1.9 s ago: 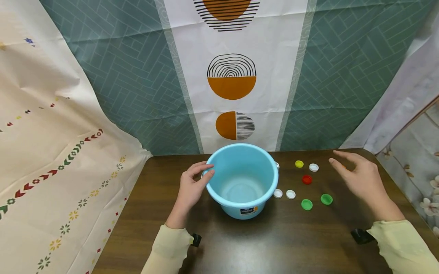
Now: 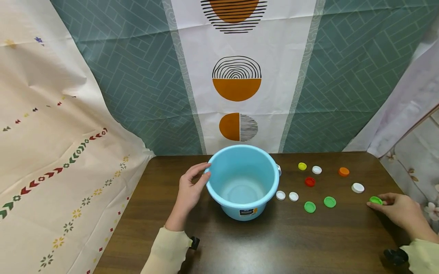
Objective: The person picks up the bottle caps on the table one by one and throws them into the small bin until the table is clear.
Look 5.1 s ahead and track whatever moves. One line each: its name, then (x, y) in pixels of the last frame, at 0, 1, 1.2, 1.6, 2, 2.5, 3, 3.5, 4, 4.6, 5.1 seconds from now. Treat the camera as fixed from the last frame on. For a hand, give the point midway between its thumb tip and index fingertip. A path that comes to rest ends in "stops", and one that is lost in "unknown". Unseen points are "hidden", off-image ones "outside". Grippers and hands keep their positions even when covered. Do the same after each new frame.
lime green bottle cap: (376, 200) (373, 188) (369, 185) (357, 172) (335, 157) (305, 143) (281, 141) (261, 147) (247, 152) (238, 158) (237, 158)
right hand: (376, 201) (371, 191) (366, 187) (356, 175) (333, 160) (302, 145) (278, 144) (257, 149) (242, 154) (233, 161) (233, 162)

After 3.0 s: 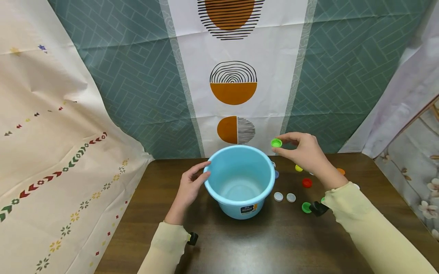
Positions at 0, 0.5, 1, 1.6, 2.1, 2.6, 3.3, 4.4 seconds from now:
lime green bottle cap: (276, 142) (258, 148) (244, 153) (235, 159) (234, 160) (250, 187) stops
right hand: (274, 145) (254, 151) (240, 155) (231, 162) (230, 163) (236, 157) (294, 143) (369, 189)

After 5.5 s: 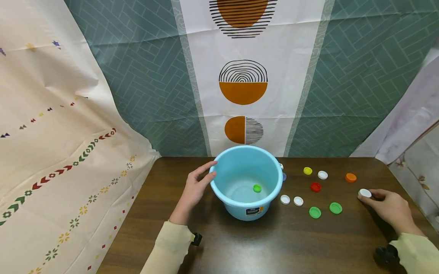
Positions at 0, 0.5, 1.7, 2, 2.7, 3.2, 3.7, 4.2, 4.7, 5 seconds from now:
white bottle cap: (365, 193) (368, 191) (340, 162) (324, 154) (299, 145) (277, 143) (254, 148) (244, 152) (238, 183) (234, 200)
right hand: (365, 194) (367, 193) (339, 165) (323, 157) (296, 147) (274, 145) (251, 150) (241, 155) (241, 156) (247, 153)

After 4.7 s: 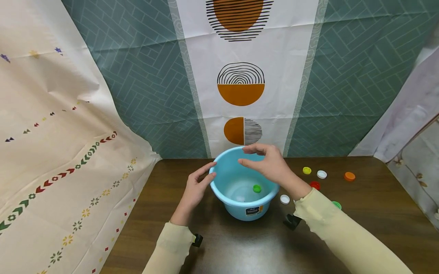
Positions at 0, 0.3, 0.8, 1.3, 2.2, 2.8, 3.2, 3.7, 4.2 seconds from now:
white bottle cap: (237, 182) (234, 200) (234, 200) (234, 200) (234, 200) (234, 200) (234, 200) (234, 200) hidden
right hand: (239, 156) (245, 153) (288, 137) (351, 137) (352, 175) (349, 179) (348, 179) (350, 178) (348, 170)

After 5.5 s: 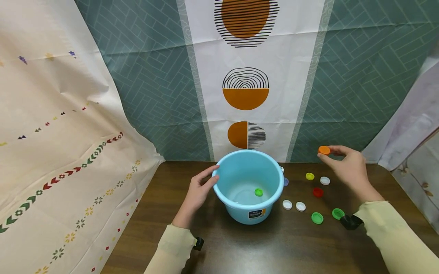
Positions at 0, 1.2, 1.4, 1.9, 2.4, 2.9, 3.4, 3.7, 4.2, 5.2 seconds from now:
orange bottle cap: (324, 150) (273, 154) (264, 154) (248, 160) (244, 166) (246, 202) stops
right hand: (323, 151) (272, 156) (262, 157) (245, 162) (242, 164) (247, 160) (274, 145) (298, 140) (325, 150) (324, 176)

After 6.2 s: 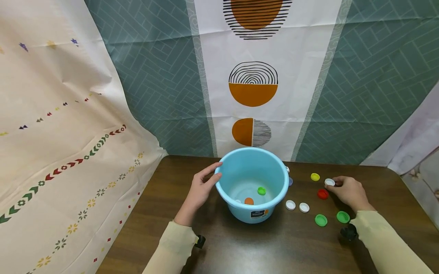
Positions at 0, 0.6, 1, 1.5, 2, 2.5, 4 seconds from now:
white bottle cap: (330, 182) (334, 183) (336, 181) (336, 177) (332, 169) (325, 164) (282, 158)
right hand: (328, 184) (332, 185) (334, 182) (335, 177) (333, 169) (324, 163) (281, 154)

